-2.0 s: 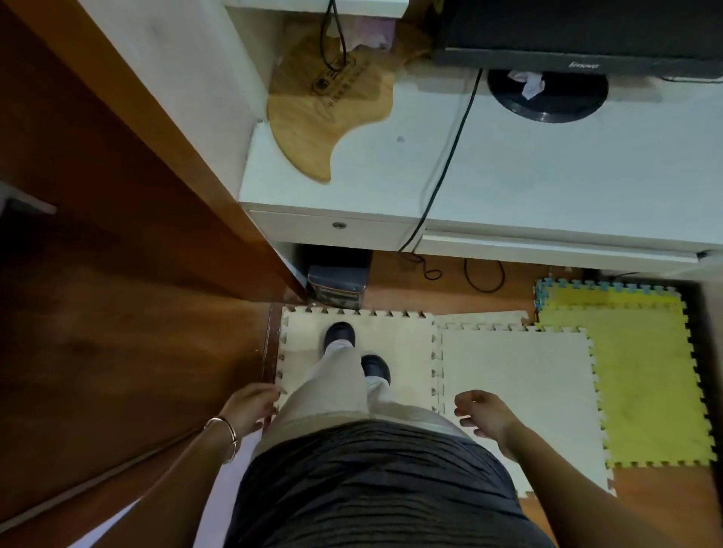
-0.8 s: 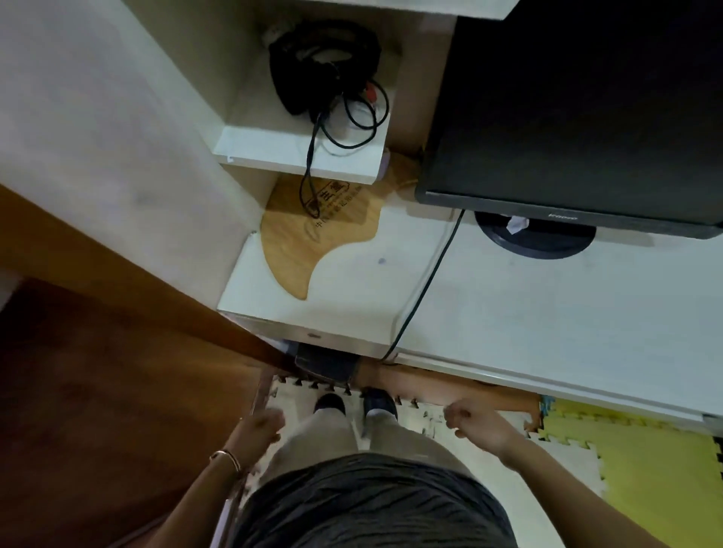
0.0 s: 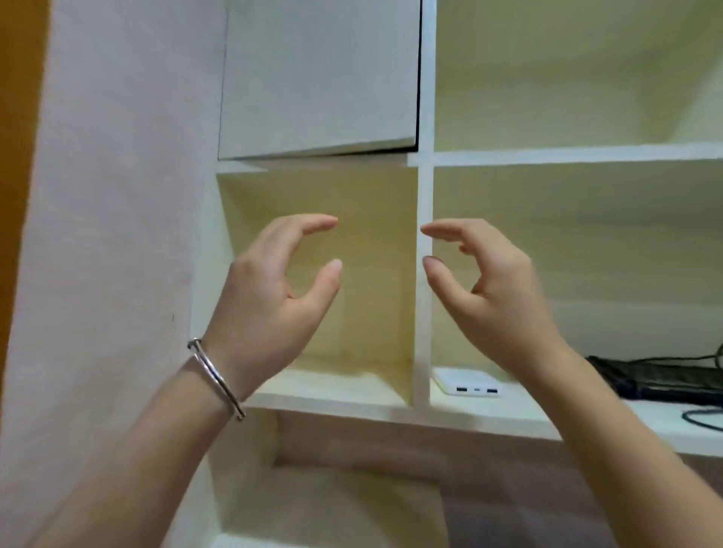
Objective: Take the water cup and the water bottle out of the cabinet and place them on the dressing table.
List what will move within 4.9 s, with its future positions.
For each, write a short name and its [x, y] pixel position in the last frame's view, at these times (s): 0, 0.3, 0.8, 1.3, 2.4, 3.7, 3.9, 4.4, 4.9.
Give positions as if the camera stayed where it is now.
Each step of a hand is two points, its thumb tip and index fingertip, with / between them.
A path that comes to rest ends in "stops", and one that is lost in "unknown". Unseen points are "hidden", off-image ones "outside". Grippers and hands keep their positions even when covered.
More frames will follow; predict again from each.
white cabinet door with handle: [321, 70] [321, 70] outside outside outside outside outside hidden hidden
blue cartoon water cup: hidden hidden hidden [275, 88] [275, 88] [300, 45] [305, 47] outside hidden
clear plastic water bottle: hidden hidden hidden hidden [342, 82] [375, 11] [427, 18] hidden hidden
left hand: [342, 261]/[346, 219] [365, 149]/[358, 92] [366, 140]/[358, 44] [242, 39]/outside [229, 69]/[229, 42] [344, 93]/[273, 23] [354, 117]/[277, 30] outside unknown
right hand: [428, 258]/[418, 230] [399, 131]/[416, 83] [415, 43]/[407, 18] outside [260, 103]/[241, 102] [348, 62]/[410, 2] [389, 87]/[463, 11] unknown

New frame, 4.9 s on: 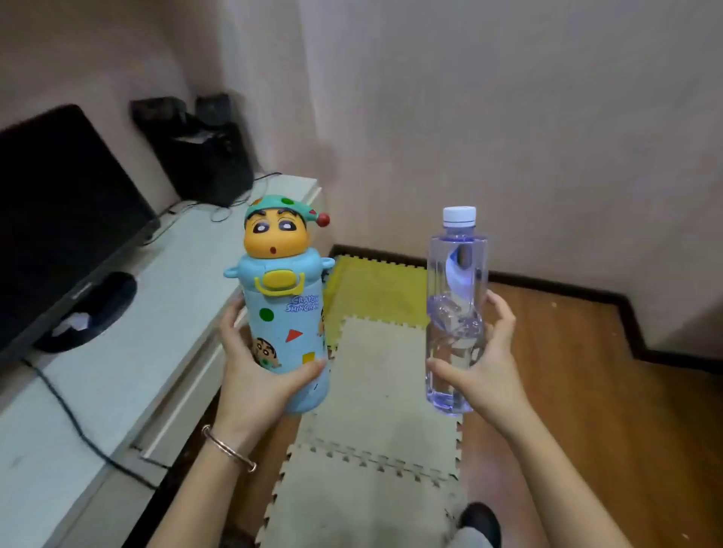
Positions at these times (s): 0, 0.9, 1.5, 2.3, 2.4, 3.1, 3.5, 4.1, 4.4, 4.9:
blue cartoon water cup: [286, 307] [701, 302] outside outside outside outside outside outside outside outside
clear plastic water bottle: [455, 313] outside outside outside outside outside outside outside outside outside
left hand: [334, 370]/[261, 299] outside outside outside outside outside outside outside outside outside
right hand: [427, 365]/[476, 290] outside outside outside outside outside outside outside outside outside

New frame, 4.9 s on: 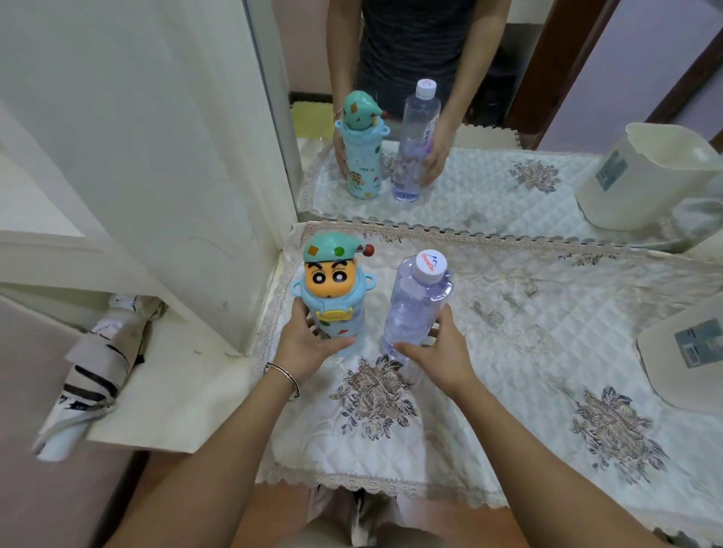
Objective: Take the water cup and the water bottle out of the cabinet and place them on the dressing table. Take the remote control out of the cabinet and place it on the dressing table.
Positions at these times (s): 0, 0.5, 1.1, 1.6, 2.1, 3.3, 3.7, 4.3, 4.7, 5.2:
blue cartoon water cup: [334, 299] [338, 296] [351, 277] [351, 277] hidden hidden hidden hidden hidden hidden
clear plastic water bottle: [416, 307] [412, 303] [415, 289] [415, 289] hidden hidden hidden hidden hidden hidden
left hand: [352, 339]/[326, 294] [356, 342]/[331, 301] [301, 419]/[304, 412] outside outside unknown
right hand: [395, 343]/[418, 304] [395, 345]/[417, 303] [455, 461]/[460, 444] outside outside unknown

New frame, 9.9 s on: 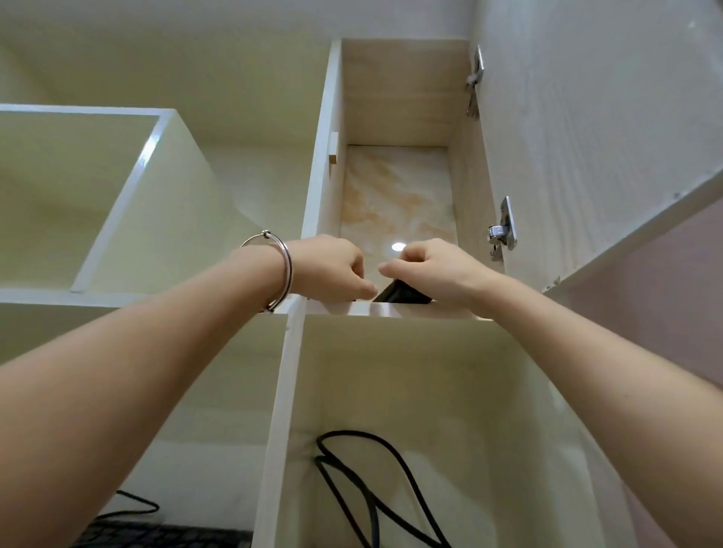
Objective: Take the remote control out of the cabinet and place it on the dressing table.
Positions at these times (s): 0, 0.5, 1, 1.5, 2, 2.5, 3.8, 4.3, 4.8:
long black remote control: [403, 293] [413, 293] [415, 279] hidden hidden hidden hidden hidden hidden
left hand: [377, 288]/[358, 294] [332, 285]/[336, 285] [245, 270]/[275, 255] unknown
right hand: [380, 269]/[400, 287] [389, 294]/[400, 303] [398, 263]/[416, 268] unknown

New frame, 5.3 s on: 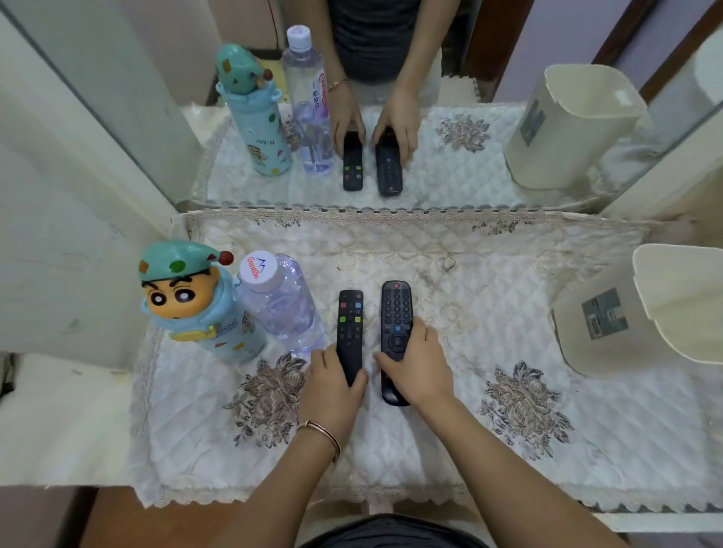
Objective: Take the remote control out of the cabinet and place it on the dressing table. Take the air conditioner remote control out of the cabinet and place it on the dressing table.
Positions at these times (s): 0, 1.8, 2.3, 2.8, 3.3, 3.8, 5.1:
left hand: [365, 366]/[343, 348] outside outside unknown
right hand: [376, 350]/[409, 316] outside outside outside unknown

